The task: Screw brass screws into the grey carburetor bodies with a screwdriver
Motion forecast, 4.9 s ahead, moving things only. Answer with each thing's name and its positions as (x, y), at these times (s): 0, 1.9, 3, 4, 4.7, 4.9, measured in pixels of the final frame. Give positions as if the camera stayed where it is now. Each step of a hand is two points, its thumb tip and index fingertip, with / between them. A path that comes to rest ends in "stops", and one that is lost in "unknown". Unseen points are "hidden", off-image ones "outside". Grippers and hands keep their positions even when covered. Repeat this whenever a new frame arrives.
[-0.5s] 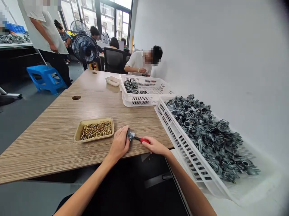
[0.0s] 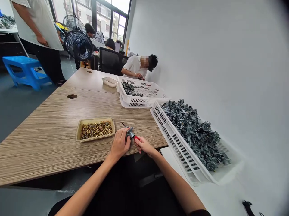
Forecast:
red-handled screwdriver: (134, 136) outside (183, 129) hidden (194, 136) (195, 137)
left hand: (128, 136)/(131, 128) (131, 138)/(131, 135) stops
right hand: (134, 138)/(136, 142) outside (181, 131)/(185, 131) unknown

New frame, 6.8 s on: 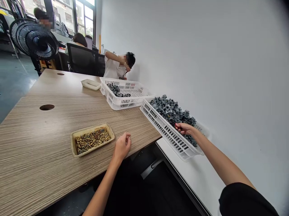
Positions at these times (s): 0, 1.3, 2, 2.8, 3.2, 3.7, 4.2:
red-handled screwdriver: hidden (177, 123) (177, 121) (136, 134) (137, 131) (139, 131) (140, 131)
grey carburetor body: hidden (174, 117) (176, 114) (126, 129) (128, 127) (131, 126) (132, 127)
left hand: (129, 138)/(131, 137) (130, 138)/(131, 137) (130, 138)/(131, 137) (137, 145)/(134, 147) (125, 137)/(126, 136) (104, 133)/(106, 134) (103, 133)/(104, 133)

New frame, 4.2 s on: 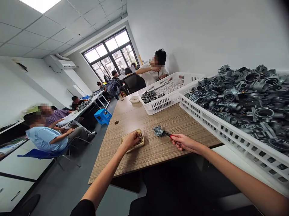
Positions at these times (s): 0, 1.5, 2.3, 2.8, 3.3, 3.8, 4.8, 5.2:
left hand: (138, 138)/(138, 138) (138, 138)/(138, 139) (132, 136)/(134, 135) (128, 137)/(131, 135) (134, 134)/(136, 133) (134, 134)/(135, 132) (126, 140)/(129, 137) (125, 140)/(129, 138)

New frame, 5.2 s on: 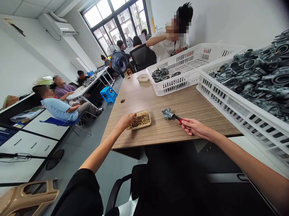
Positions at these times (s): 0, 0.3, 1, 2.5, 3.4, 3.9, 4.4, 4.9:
red-handled screwdriver: (180, 119) (180, 120) (180, 119) (181, 121) (193, 116) (190, 120) (189, 121) (185, 124)
grey carburetor body: (168, 114) (168, 114) (169, 114) (170, 117) (169, 121) stops
left hand: (132, 119)/(136, 117) (133, 120)/(135, 120) (151, 114)/(152, 114) (166, 118)/(169, 118) (169, 124)/(169, 122) stops
right hand: (180, 121)/(181, 124) (180, 121)/(181, 124) (181, 122)/(181, 125) (181, 122)/(180, 125) (197, 117)/(195, 116) (194, 122)/(191, 121) (190, 121)/(192, 124) (186, 124)/(187, 125)

